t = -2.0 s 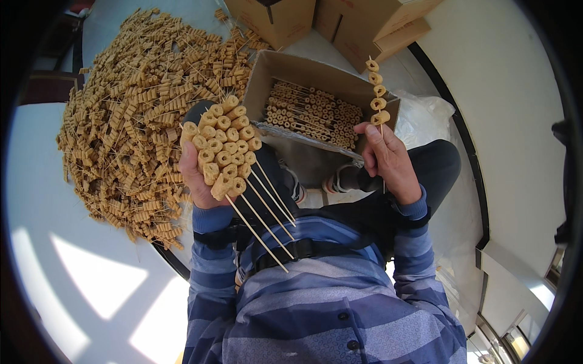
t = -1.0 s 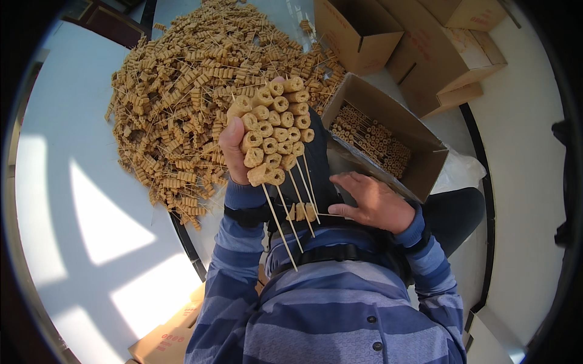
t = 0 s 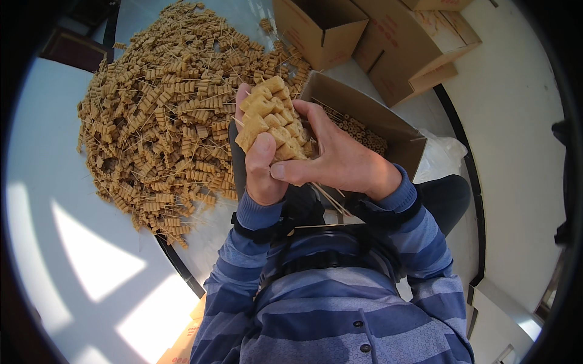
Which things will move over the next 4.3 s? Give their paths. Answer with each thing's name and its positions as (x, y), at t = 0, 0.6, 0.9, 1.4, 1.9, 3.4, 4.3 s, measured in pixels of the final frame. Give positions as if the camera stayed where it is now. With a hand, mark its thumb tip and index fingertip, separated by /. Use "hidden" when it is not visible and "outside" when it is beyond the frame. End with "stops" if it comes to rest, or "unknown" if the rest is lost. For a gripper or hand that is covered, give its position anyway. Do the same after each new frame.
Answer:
bundle of tofu-roll skewers: (271, 120) (351, 93) (330, 100) (324, 100) (321, 108) stops
left hand: (260, 137)/(246, 87) (275, 97)/(260, 80) (303, 107)/(297, 90) (310, 121)/(309, 114) (308, 121)/(309, 113) (313, 117)/(313, 108) (312, 116)/(313, 107)
right hand: (276, 171)/(291, 106) (350, 120)/(369, 80) (339, 127)/(344, 94) (333, 125)/(335, 99) (331, 128)/(331, 105) (338, 128)/(340, 128) (337, 139)/(340, 138)

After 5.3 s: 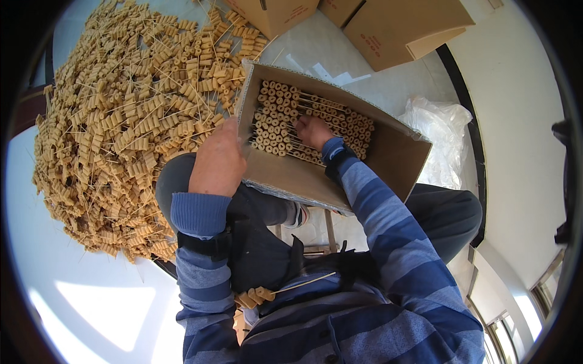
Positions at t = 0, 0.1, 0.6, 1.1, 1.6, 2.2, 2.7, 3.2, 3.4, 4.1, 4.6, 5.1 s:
single tofu-roll skewer: (255, 297) (255, 297) (255, 297) (255, 297) (251, 285) (224, 231) (211, 227) (223, 225) (230, 224) (227, 224) (206, 225) (159, 213)
bundle of tofu-roll skewers: hidden hidden hidden hidden hidden hidden hidden hidden hidden (163, 194) (155, 210) (107, 232)
left hand: (235, 140)/(233, 120) (234, 141)/(234, 120) (235, 140)/(235, 120) (242, 130)/(232, 112) (150, 239)/(146, 227) (177, 225)/(184, 223) (180, 219)/(182, 213) (154, 187)/(167, 187) (154, 183)/(167, 183) (171, 191)/(176, 190) (170, 210)/(171, 210) (171, 275)/(175, 261)
right hand: (293, 121)/(296, 123) (291, 121)/(293, 122) (300, 110)/(302, 114) (308, 117)/(314, 128) (295, 290)/(292, 278) (278, 267)/(281, 264) (256, 264)/(262, 263) (261, 262)/(265, 262) (262, 260)/(266, 261) (262, 263)/(266, 263) (247, 269)/(253, 270) (193, 282)/(184, 255)

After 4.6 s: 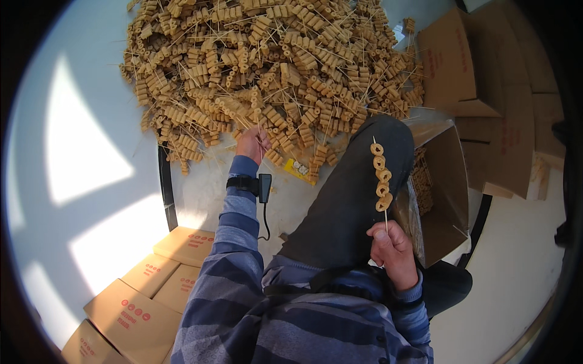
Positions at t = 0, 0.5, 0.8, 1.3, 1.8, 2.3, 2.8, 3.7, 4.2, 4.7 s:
single tofu-roll skewer: (382, 177) (420, 150) (441, 207) (457, 237) (459, 257) (447, 243) (442, 242) (452, 217) (455, 211) (438, 212)
bundle of tofu-roll skewers: (244, 112) (354, 87) (412, 154) (429, 186) (431, 202) (425, 211) (414, 210) (417, 221) (423, 227) (416, 228)
left hand: (257, 126)/(260, 128) (348, 186)/(360, 179) (380, 238)/(388, 231) (386, 272)/(390, 271) (418, 214)/(425, 186) (435, 203)/(436, 164) (421, 194)/(430, 174) (415, 225)/(430, 188) (423, 239)/(439, 193) (414, 233)/(435, 197)
right hand: (379, 230)/(369, 235) (386, 208)/(371, 181) (389, 228)/(371, 215) (404, 252)/(394, 235) (412, 257)/(405, 240) (404, 264)/(392, 248) (401, 261)/(385, 249) (429, 246)/(416, 243) (433, 242)/(422, 235) (419, 249)/(414, 238)

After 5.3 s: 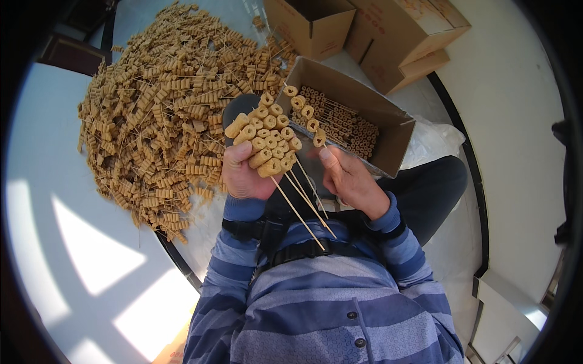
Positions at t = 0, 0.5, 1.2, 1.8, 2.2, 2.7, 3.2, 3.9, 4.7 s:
single tofu-roll skewer: (305, 115) (310, 128) hidden hidden hidden hidden hidden hidden hidden
bundle of tofu-roll skewers: (265, 138) (283, 139) (382, 90) (363, 147) (360, 153) (358, 153) (364, 145) hidden hidden
left hand: (239, 145)/(266, 110) (256, 145)/(297, 112) (380, 113)/(388, 63) (351, 166)/(371, 147) (351, 170)/(367, 147) (352, 168)/(364, 149) (362, 154)/(362, 149) (178, 165)/(182, 164) (179, 166)/(186, 171)
right hand: (325, 151)/(313, 159) (324, 162)/(301, 191) (437, 171)/(418, 162) (468, 153)/(441, 141) (460, 157)/(438, 141) (452, 153)/(433, 140) (445, 146)/(428, 139) (404, 135)/(388, 127) (340, 135)/(335, 132)

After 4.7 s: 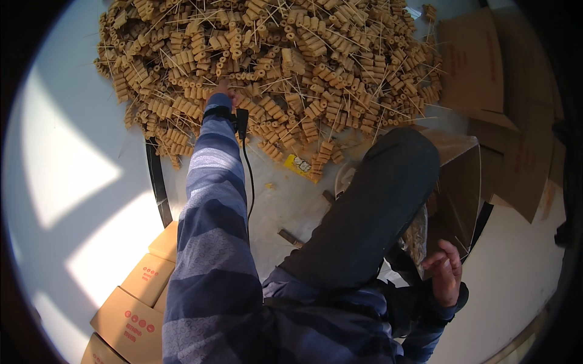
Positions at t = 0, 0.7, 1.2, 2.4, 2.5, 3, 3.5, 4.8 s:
bunch of three tofu-roll skewers: (214, 86) (172, 88) (377, 246) (435, 229) (435, 230) (441, 253) (402, 274) (398, 271)
left hand: (223, 78)/(228, 89) (201, 86)/(227, 97) (375, 246)/(383, 266) (396, 276)/(394, 274) (398, 279)/(395, 277) (382, 265)/(380, 257) (419, 276)/(432, 244) (410, 269)/(418, 248)
right hand: (447, 260)/(441, 241) (415, 267)/(399, 248) (422, 271)/(406, 243) (410, 264)/(383, 259) (412, 266)/(384, 263) (422, 274)/(404, 269) (387, 284)/(376, 285) (385, 287)/(370, 289)

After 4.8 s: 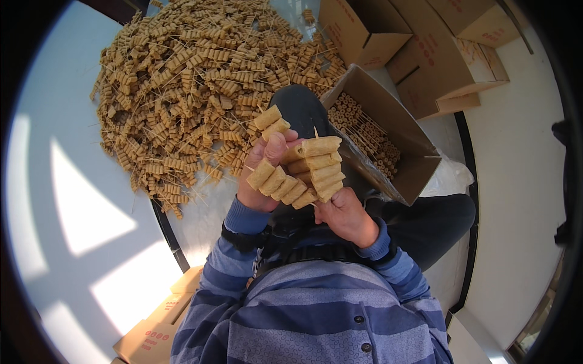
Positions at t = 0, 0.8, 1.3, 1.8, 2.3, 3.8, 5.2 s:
bunch of three tofu-roll skewers: (299, 164) (298, 164) (305, 160) (311, 149) (320, 131) (318, 123) (361, 150)
small bunch of tofu-roll skewers: hidden hidden hidden (191, 171) (211, 170) (223, 176) (323, 142)
left hand: (273, 138)/(292, 134) (288, 141)/(303, 136) (306, 167)/(313, 157) (294, 156)/(311, 150) (217, 184)/(212, 177) (238, 182)/(235, 186) (276, 126)/(308, 111)
right hand: (314, 193)/(310, 207) (314, 194)/(311, 210) (318, 192)/(313, 206) (323, 176)/(313, 188) (327, 164)/(317, 178) (325, 153)/(313, 165) (357, 193)/(345, 205)

